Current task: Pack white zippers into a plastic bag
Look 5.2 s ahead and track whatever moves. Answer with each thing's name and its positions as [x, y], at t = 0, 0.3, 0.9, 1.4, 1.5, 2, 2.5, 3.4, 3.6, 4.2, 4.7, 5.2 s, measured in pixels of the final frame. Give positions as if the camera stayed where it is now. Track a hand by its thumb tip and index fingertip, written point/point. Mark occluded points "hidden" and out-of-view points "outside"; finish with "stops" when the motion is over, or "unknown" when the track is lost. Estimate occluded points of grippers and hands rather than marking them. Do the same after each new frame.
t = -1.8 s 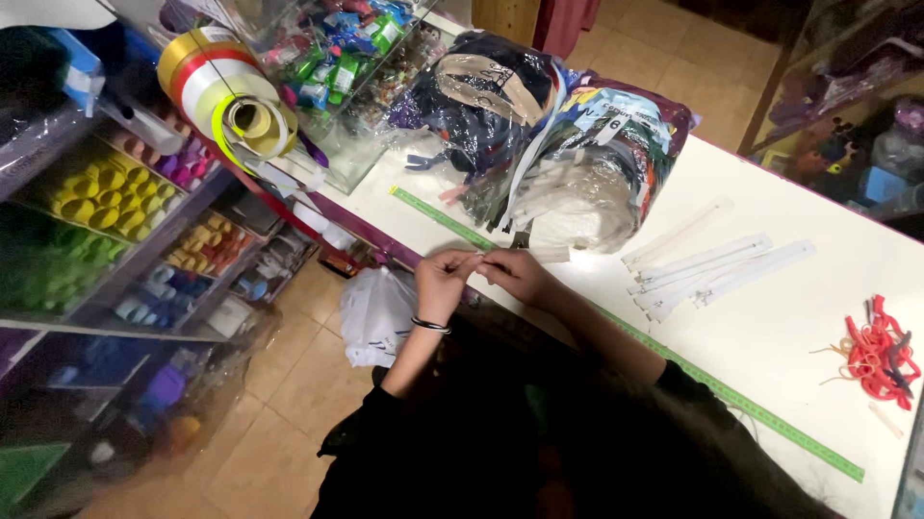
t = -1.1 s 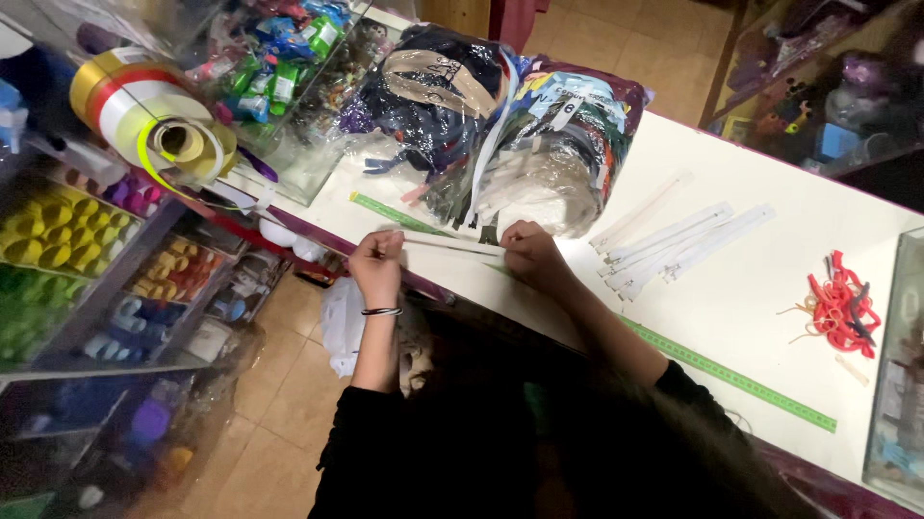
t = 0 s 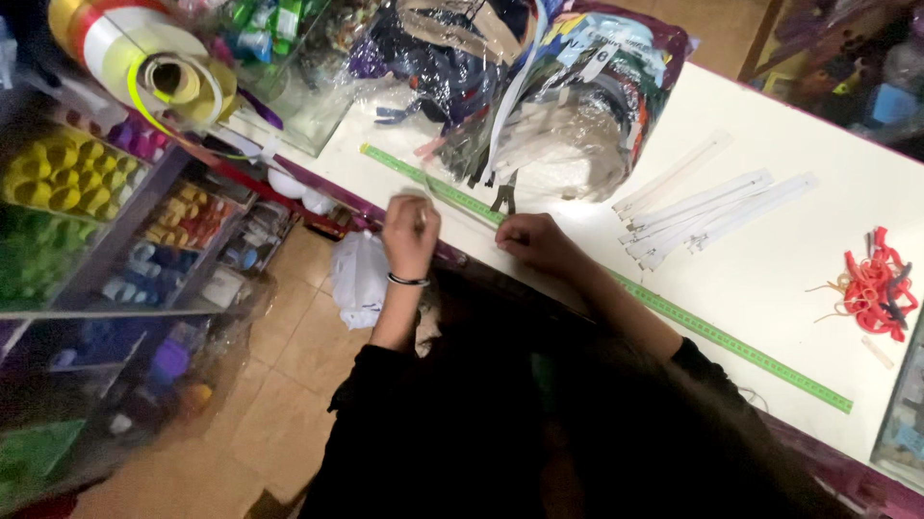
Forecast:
cream zipper: [459, 213] [440, 208] [431, 197] [421, 181] [420, 177] [477, 188] [573, 139] hidden hidden hidden hidden hidden
cream zipper: [666, 174] [666, 174] [666, 174] [666, 174] [666, 174] [666, 174] [666, 174] [666, 174] [666, 174] [664, 193] [615, 247] [558, 212]
left hand: [428, 208]/[428, 206] [394, 188]/[394, 187] [399, 182]/[382, 167] [390, 176]/[373, 152] [391, 175]/[373, 153] [432, 220]/[433, 215] [547, 197]/[540, 141] [603, 246]/[610, 238] [631, 228]/[641, 215] [663, 247]/[653, 243] [602, 224]/[590, 224] [500, 218]/[499, 215]
right hand: [497, 244]/[497, 239] [494, 238]/[493, 238] [499, 243]/[478, 217] [495, 228]/[476, 212] [490, 227]/[474, 218] [518, 226]/[519, 220] [578, 204]/[581, 164] [641, 217]/[641, 208] [671, 239]/[671, 227] [678, 250]/[687, 225] [613, 232]/[622, 240] [507, 227]/[515, 232]

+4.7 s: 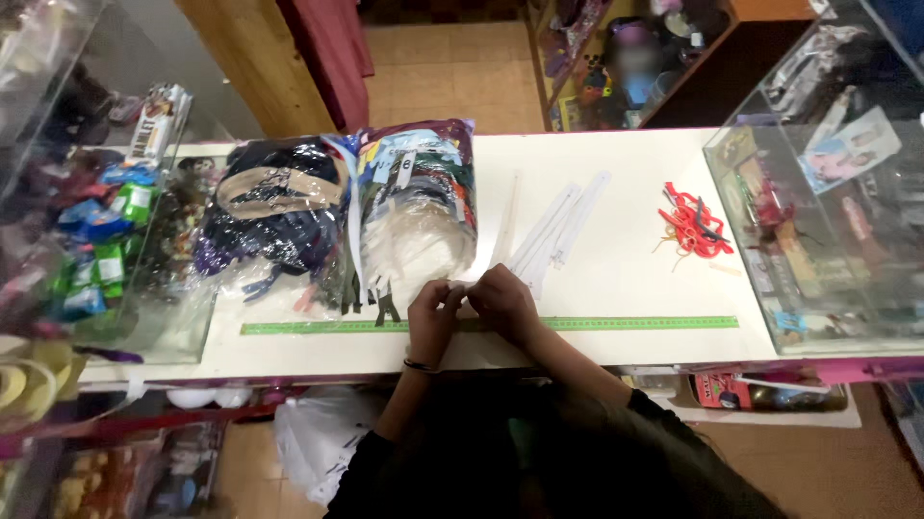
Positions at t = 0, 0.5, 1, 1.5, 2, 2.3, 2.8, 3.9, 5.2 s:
cream zipper: [498, 293] [438, 290] [403, 312] [352, 331] [340, 334] [335, 334] [339, 342] [308, 334] [417, 282]
left hand: [460, 287]/[452, 292] [381, 325]/[380, 323] [348, 357]/[347, 355] [275, 349]/[269, 349] [362, 350]/[356, 347] [352, 353]/[349, 354] [261, 363]/[263, 367] [244, 348]/[244, 343] [355, 335]/[356, 331]
right hand: [472, 289]/[482, 292] [385, 332]/[393, 333] [351, 364]/[356, 365] [400, 330]/[404, 329] [378, 356]/[375, 346] [380, 357]/[380, 348] [391, 348]/[383, 349] [343, 339]/[358, 339] [445, 288]/[445, 285]

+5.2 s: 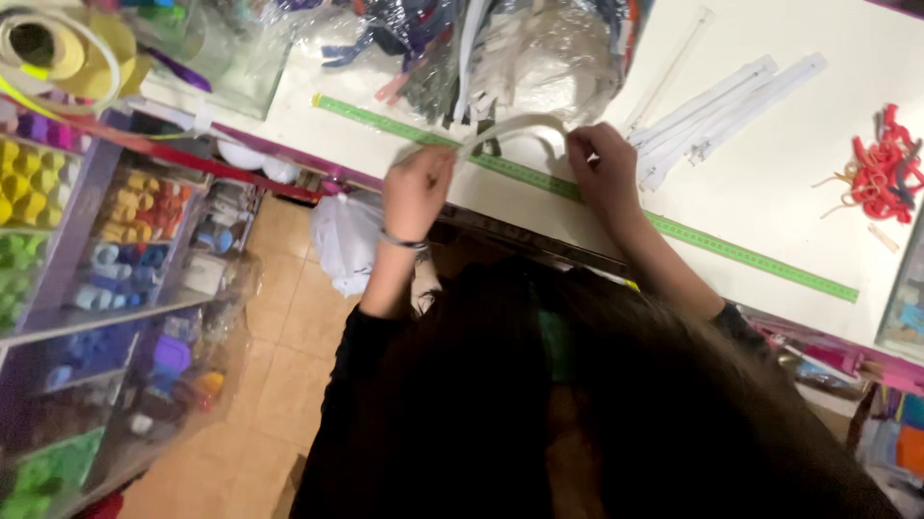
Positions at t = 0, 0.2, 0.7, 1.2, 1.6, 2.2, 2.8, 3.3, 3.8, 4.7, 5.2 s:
cream zipper: [520, 123] [546, 75] hidden hidden hidden hidden hidden hidden hidden hidden hidden
white zipper: hidden hidden hidden hidden [712, 115] [712, 115] [708, 127] [654, 163] [584, 162] [481, 164] [476, 168]
left hand: [451, 159]/[453, 155] [516, 113]/[514, 98] [488, 111]/[458, 96] [470, 109]/[462, 125] [489, 128]/[479, 154] [648, 186]/[663, 164] [680, 179]/[686, 170] [662, 150]/[674, 159] [562, 182]/[557, 163] [422, 214]/[417, 205] [418, 218]/[414, 211]
right hand: [572, 142]/[573, 138] [566, 130]/[586, 89] [516, 123]/[497, 105] [500, 109]/[501, 56] [594, 147]/[587, 138] [666, 169]/[671, 166] [689, 175]/[702, 166] [701, 170]/[699, 168] [704, 170]/[702, 135] [419, 219]/[424, 210] [414, 227]/[423, 230]

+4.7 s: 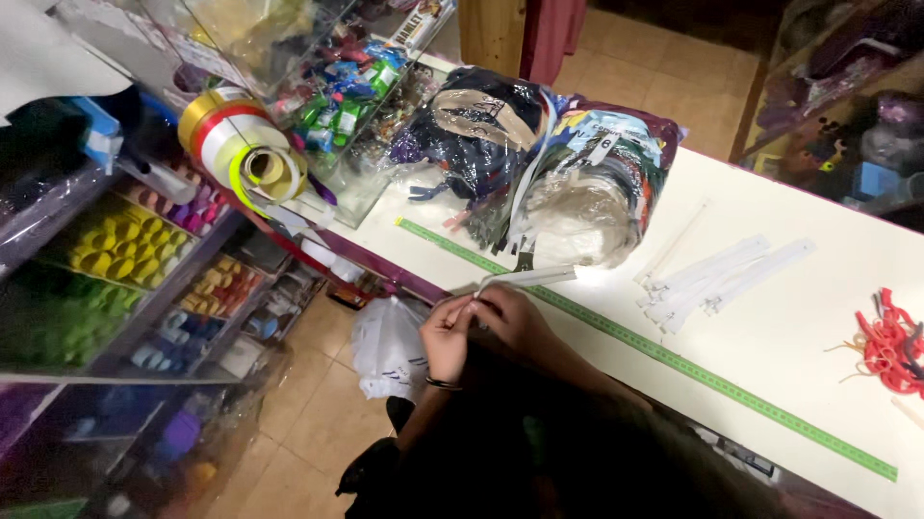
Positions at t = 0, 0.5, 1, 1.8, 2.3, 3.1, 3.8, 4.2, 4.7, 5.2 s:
white zipper: [523, 278] [518, 281] [474, 286] [478, 277] [485, 281] [471, 273] [445, 255] [443, 252] [446, 265] [551, 238]
left hand: [472, 304]/[470, 296] [468, 308]/[466, 301] [429, 274]/[432, 274] [541, 304]/[538, 297] [491, 280]/[490, 283] [448, 260]/[437, 246] [419, 244]/[407, 226] [420, 242]/[407, 224] [430, 267]/[412, 236] [521, 262]/[517, 248]
right hand: [470, 305]/[475, 300] [466, 310]/[472, 315] [512, 302]/[516, 305] [542, 307]/[540, 307] [537, 307]/[539, 303] [516, 301]/[520, 296] [514, 302]/[506, 282] [499, 301]/[492, 282] [497, 306]/[497, 282] [594, 274]/[596, 262]

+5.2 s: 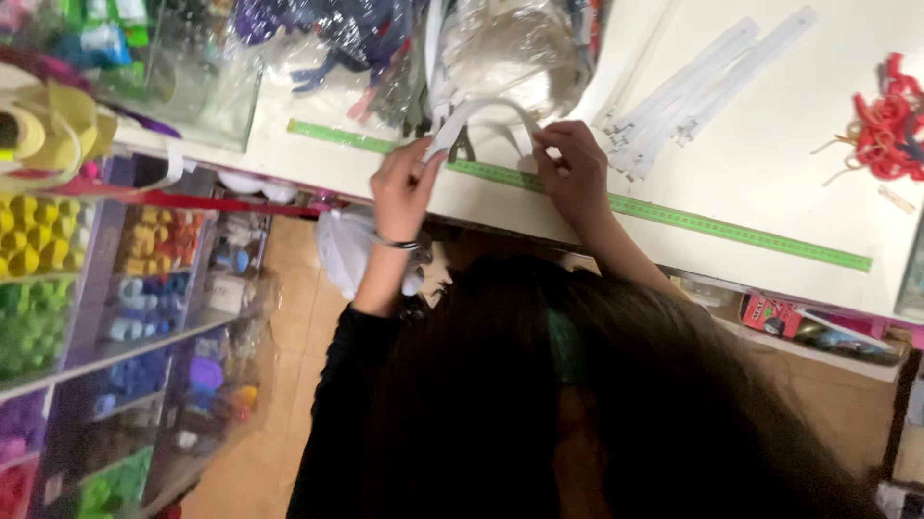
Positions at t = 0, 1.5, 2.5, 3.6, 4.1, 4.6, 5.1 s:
white zipper: hidden [713, 112] [508, 184] [376, 177] [363, 193] [377, 182] [343, 175]
left hand: [443, 156]/[432, 139] [622, 143]/[628, 138] [415, 191]/[397, 171] [394, 203]/[391, 197] [319, 194]/[317, 197] [348, 187]/[343, 189] [315, 179]/[285, 158]
right hand: [536, 149]/[535, 133] [642, 146]/[649, 142] [442, 186]/[444, 182] [411, 208]/[409, 193] [434, 205]/[436, 197] [437, 209]/[433, 204] [421, 235]/[401, 203]

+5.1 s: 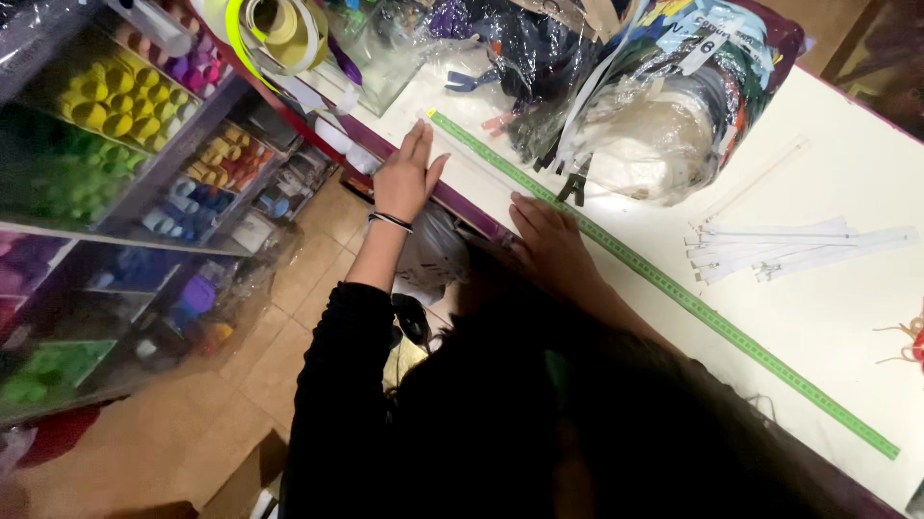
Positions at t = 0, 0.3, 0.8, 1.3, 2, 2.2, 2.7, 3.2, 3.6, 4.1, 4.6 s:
white zipper: [472, 164] [475, 165] [484, 188] [646, 152] hidden hidden hidden hidden hidden hidden hidden
white zipper: hidden hidden hidden hidden [811, 266] [807, 278] [824, 293] [807, 285] [710, 265] [571, 231] [488, 166]
left hand: [447, 157]/[430, 130] [442, 153]/[431, 125] [448, 182]/[447, 158] [589, 187]/[590, 186] [642, 190]/[636, 189] [683, 240]/[680, 240] [745, 258]/[752, 251] [731, 256]/[739, 255] [642, 237]/[648, 243] [498, 217]/[506, 220] [503, 186]/[507, 176]
right hand: [512, 242]/[509, 209] [516, 246]/[516, 212] [522, 243]/[526, 222] [643, 205]/[674, 208] [739, 257]/[738, 243] [741, 255]/[738, 248] [748, 264]/[755, 263] [738, 263]/[746, 267] [645, 245]/[646, 253] [525, 230]/[533, 233] [534, 200]/[523, 198]

